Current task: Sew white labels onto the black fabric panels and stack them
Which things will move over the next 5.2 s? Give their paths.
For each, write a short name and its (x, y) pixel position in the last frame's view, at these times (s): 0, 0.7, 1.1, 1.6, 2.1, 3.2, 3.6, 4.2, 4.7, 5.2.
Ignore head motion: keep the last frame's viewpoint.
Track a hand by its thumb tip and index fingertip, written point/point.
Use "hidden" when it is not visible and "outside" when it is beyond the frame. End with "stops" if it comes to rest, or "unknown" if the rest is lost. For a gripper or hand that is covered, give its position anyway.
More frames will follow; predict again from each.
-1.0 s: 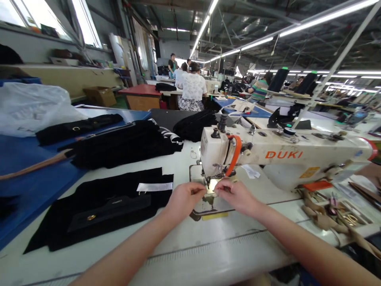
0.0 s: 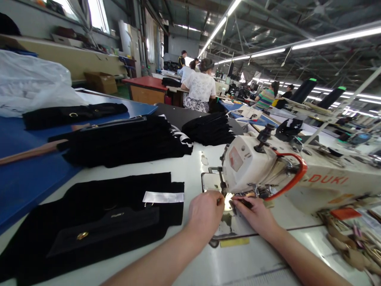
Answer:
right hand: (235, 201)/(230, 199) (239, 205)/(234, 202) (240, 205)/(234, 203) (240, 207)/(234, 203) (240, 205)/(234, 203) (235, 201)/(232, 201) (230, 197)/(225, 195) stops

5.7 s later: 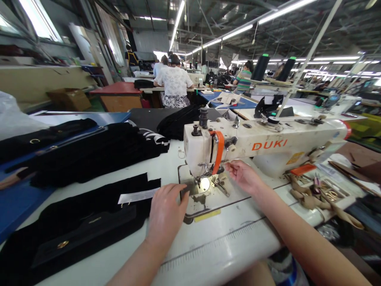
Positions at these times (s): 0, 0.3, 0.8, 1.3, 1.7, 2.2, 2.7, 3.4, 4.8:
black fabric panel with white label: (80, 226) (75, 231) (73, 231) (127, 234) (130, 236) (132, 235) (132, 234) (142, 220) (146, 212)
left hand: (184, 192)/(186, 188) (158, 207)/(156, 193) (140, 224)/(146, 218) (186, 229)/(189, 221) (191, 220)/(194, 213) (192, 211)/(194, 202) (194, 237)/(193, 203) (192, 210)/(198, 196) (194, 203)/(199, 189)
right hand: (230, 162)/(231, 165) (243, 165)/(245, 166) (257, 179)/(256, 172) (224, 217)/(213, 211) (203, 215)/(198, 210) (202, 212)/(201, 212) (201, 206)/(198, 205) (203, 196)/(202, 196) (205, 193)/(204, 193)

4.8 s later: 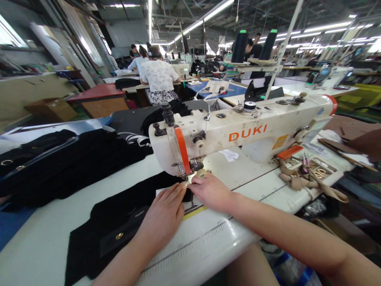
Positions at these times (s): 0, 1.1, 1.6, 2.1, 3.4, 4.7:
black fabric panel with white label: (130, 221) (108, 254) (52, 210) outside (49, 160) (49, 160)
left hand: (181, 202)/(186, 188) (153, 276)/(138, 232) unknown
right hand: (193, 190)/(192, 191) (185, 218)/(176, 209) (183, 220)/(173, 221) (184, 217)/(175, 223) (185, 224)/(176, 227) (237, 155)/(234, 159)

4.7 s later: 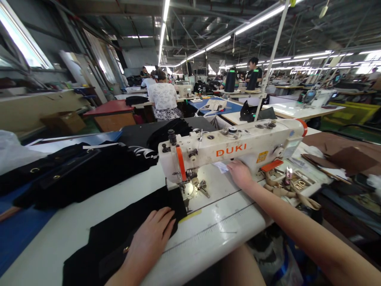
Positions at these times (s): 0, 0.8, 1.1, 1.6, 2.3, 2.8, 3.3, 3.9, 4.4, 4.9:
black fabric panel with gold clasp: (122, 237) (131, 231) (130, 229) (134, 228) (134, 227) (133, 228) (136, 224) (134, 227) (136, 223) (137, 223)
white label: (223, 167) (190, 224) (172, 198) (180, 200) (182, 199) (171, 201) (172, 197) (180, 198) (180, 195) (171, 196)
left hand: (173, 221)/(174, 212) (183, 236)/(190, 225) (168, 203)/(173, 201) (175, 206)/(182, 204) (177, 205)/(184, 203) (180, 213)/(184, 202) (182, 208)/(184, 196) (182, 195)/(184, 190) (184, 192)/(185, 190) (182, 204)/(185, 195)
right hand: (229, 167)/(227, 171) (192, 230)/(191, 236) (188, 219)/(181, 215) (187, 225)/(182, 219) (187, 225)/(182, 219) (187, 205)/(186, 203) (188, 199)/(188, 200) (187, 202)/(188, 202) (189, 199)/(189, 199) (189, 199)/(189, 199)

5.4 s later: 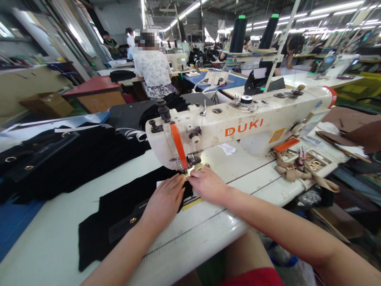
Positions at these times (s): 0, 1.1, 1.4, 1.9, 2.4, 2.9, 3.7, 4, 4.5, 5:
black fabric panel with gold clasp: (136, 211) (116, 237) (103, 261) outside (44, 154) stops
black fabric panel with gold clasp: hidden hidden outside outside outside hidden hidden hidden (80, 255) (120, 230)
white label: (171, 182) (159, 197) (152, 221) outside hidden hidden hidden hidden hidden hidden
left hand: (183, 190)/(185, 179) (171, 208)/(176, 190) outside/(128, 250) outside outside outside outside unknown
right hand: (190, 184)/(190, 184) (194, 186)/(192, 188) (193, 190)/(189, 192) (193, 192)/(187, 195) (194, 195)/(188, 197) (194, 197)/(190, 197) (194, 196)/(189, 198) (192, 195)/(188, 197) (224, 163)/(218, 162) (233, 152)/(232, 154)

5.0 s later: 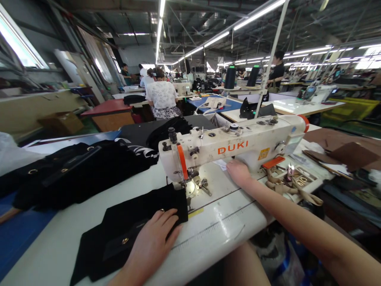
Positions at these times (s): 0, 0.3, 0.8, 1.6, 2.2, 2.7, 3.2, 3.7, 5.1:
black fabric panel with gold clasp: (131, 230) (132, 231) (129, 232) (132, 229) (132, 230) (133, 229) (133, 228) (134, 227) (140, 218)
white label: (223, 164) (224, 164) (206, 211) (178, 202) (181, 199) (182, 200) (179, 200) (178, 201) (170, 197)
left hand: (179, 225)/(179, 219) (175, 222)/(179, 217) (193, 230)/(199, 213) (175, 205)/(180, 203) (175, 205)/(183, 203) (176, 205)/(183, 202) (178, 206)/(184, 201) (180, 196)/(185, 189) (184, 205)/(187, 195)
right hand: (229, 168)/(229, 170) (229, 164)/(228, 167) (207, 210)/(206, 215) (188, 225)/(185, 221) (188, 224)/(185, 220) (189, 219)/(186, 217) (188, 207)/(187, 207) (187, 208)/(187, 207) (191, 200)/(190, 199)

